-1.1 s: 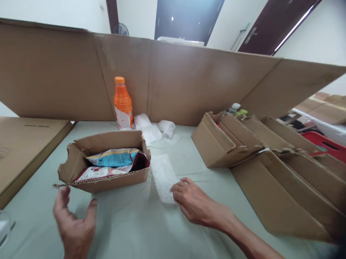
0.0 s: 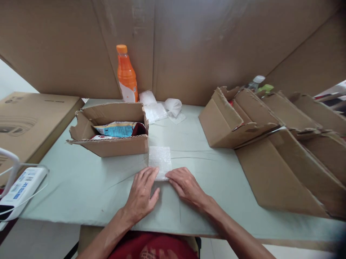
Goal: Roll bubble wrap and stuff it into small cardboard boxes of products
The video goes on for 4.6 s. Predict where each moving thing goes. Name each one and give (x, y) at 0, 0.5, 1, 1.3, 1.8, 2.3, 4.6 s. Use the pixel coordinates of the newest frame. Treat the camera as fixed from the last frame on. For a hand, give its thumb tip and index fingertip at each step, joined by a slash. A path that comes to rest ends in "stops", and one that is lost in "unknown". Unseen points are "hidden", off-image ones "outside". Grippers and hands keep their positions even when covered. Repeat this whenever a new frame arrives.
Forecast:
small cardboard box with blue and white snack bags: (111, 131) (111, 131) (111, 131) (111, 131) (111, 131) (111, 131) (46, 89)
bubble wrap sheet: (160, 164) (155, 173) (151, 189) (139, 154) (104, 128) (110, 130) hidden
left hand: (154, 185)/(157, 168) (149, 181)/(147, 165) (153, 186)/(148, 166) (133, 172)/(132, 159) (125, 168)/(128, 159) (123, 167)/(127, 160) (70, 117)/(46, 109)
right hand: (170, 179)/(164, 177) (163, 189)/(158, 183) (164, 192)/(162, 176) (170, 156)/(172, 158) (124, 128)/(123, 131) (121, 128)/(118, 131) (136, 146)/(130, 142)

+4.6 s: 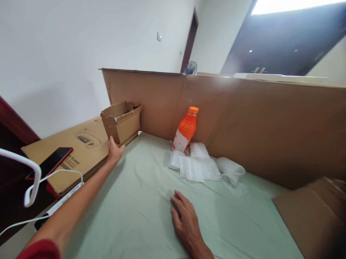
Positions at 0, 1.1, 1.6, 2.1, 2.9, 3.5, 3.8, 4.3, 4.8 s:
small cardboard box with two red snack bags: (316, 219) outside outside (180, 205) (173, 193) (179, 197) stops
bubble wrap sheet: (200, 170) (200, 170) (200, 170) (200, 170) (205, 167) outside outside outside outside
left hand: (125, 146)/(114, 135) outside outside (159, 220)/(151, 202) (152, 210)/(145, 203) (149, 220)/(134, 193) outside outside outside
right hand: (175, 207)/(169, 197) outside outside (241, 248)/(217, 221) (201, 175)/(199, 177) outside outside outside outside

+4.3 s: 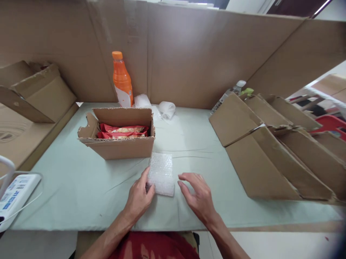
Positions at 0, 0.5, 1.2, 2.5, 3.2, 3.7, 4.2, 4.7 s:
small cardboard box with two red snack bags: (120, 134) (120, 134) (120, 134) (120, 134) (152, 143) (122, 129) outside outside
bubble wrap sheet: (161, 173) (159, 182) (151, 184) (79, 121) (145, 148) hidden hidden hidden
left hand: (151, 184)/(149, 167) (148, 195)/(151, 175) (148, 190)/(142, 172) (94, 152)/(73, 134) (127, 175)/(107, 156) (107, 160)/(74, 142) (15, 152)/outside (15, 152)/outside
right hand: (180, 181)/(177, 178) (166, 191)/(160, 191) (164, 193)/(160, 191) (132, 127)/(130, 127) (167, 149)/(168, 143) (142, 138)/(146, 127) (132, 145)/(133, 138) (132, 146)/(131, 141)

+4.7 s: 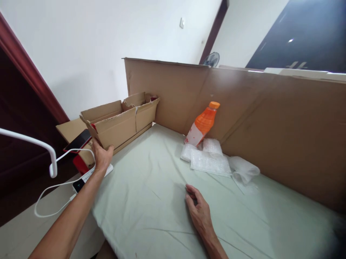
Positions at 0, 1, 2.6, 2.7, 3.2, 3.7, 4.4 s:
small cardboard box with two red snack bags: (110, 126) hidden (121, 130) stops
small cardboard box with red and orange-beige snack bags: outside outside (234, 210) (229, 205) (223, 188) (229, 206) (222, 201)
bubble wrap sheet: (212, 147) (212, 147) (212, 147) (212, 147) (212, 147) (212, 147) (283, 170)
left hand: (113, 146)/(97, 135) outside (196, 212)/(189, 194) (194, 206)/(188, 188) (183, 203)/(181, 190) (181, 201)/(178, 193) (183, 200)/(180, 189)
right hand: (188, 195)/(186, 187) outside/(288, 240) outside/(252, 238) (274, 247)/(249, 236) (251, 169)/(241, 161) (248, 188)/(247, 189) (304, 184)/(290, 179)

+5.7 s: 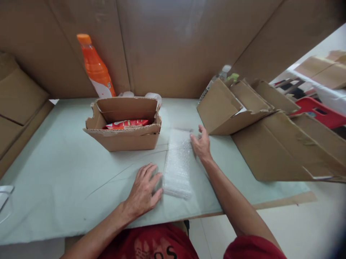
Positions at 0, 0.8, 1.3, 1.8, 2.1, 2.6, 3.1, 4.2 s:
small cardboard box with red and orange-beige snack bags: (125, 125) (125, 125) (125, 125) (125, 125) (125, 125) (125, 125) (125, 125) (133, 126)
bubble wrap sheet: (179, 163) (178, 158) (176, 159) (173, 166) (173, 162) (167, 170) (162, 177) (193, 146)
left hand: (158, 188)/(163, 176) (153, 195)/(172, 174) (164, 176)/(164, 160) (162, 183)/(168, 170) (165, 181)/(169, 168) (158, 182)/(161, 171) (153, 182)/(156, 170) (104, 139)/(113, 131)
right hand: (191, 134)/(195, 127) (189, 184)/(184, 184) (185, 193)/(181, 185) (185, 187)/(180, 183) (178, 190)/(174, 184) (176, 195)/(171, 186) (172, 195)/(166, 185) (191, 153)/(193, 148)

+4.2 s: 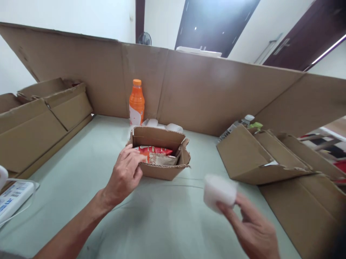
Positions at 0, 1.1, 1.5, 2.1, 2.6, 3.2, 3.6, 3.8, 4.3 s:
small cardboard box with red and orange-beige snack bags: (158, 154) (158, 174) (104, 166) (89, 111) (88, 114) stops
small cardboard box with white carton: (257, 156) (257, 156) (257, 156) (257, 156) (257, 156) (257, 156) (248, 156) (234, 161) (165, 180)
bubble wrap sheet: (220, 193) (146, 183) (108, 171) hidden hidden hidden hidden hidden hidden
left hand: (136, 163)/(147, 158) (120, 199)/(109, 175) unknown
right hand: (219, 201)/(220, 195) (185, 195)/(186, 191) (125, 166)/(127, 157) (96, 136)/(100, 126) (96, 138)/(96, 133) (186, 172)/(184, 163) (253, 150)/(255, 158) (238, 163)/(233, 164) (217, 188)/(206, 180)

